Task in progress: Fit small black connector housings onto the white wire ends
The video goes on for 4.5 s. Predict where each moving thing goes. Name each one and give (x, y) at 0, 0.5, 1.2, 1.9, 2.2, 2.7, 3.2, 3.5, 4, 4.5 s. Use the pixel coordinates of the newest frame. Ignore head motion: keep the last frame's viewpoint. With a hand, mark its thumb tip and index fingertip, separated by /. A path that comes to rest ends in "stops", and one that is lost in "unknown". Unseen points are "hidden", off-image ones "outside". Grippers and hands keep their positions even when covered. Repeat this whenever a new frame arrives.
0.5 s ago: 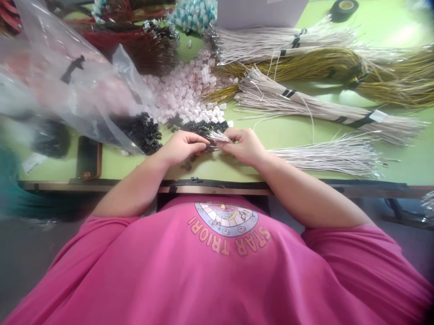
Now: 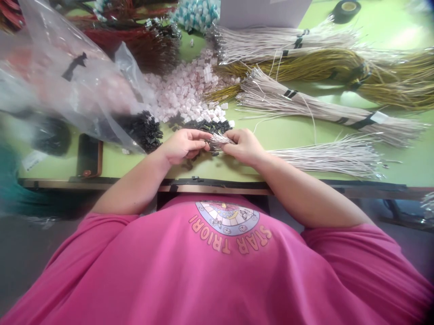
left hand: (207, 146)/(212, 139) (211, 141)/(212, 143) (213, 146)/(211, 143) (206, 135)/(205, 140) (200, 149)/(200, 139) (207, 148)/(211, 142) (207, 145)/(212, 140) (207, 139)/(211, 143) stops

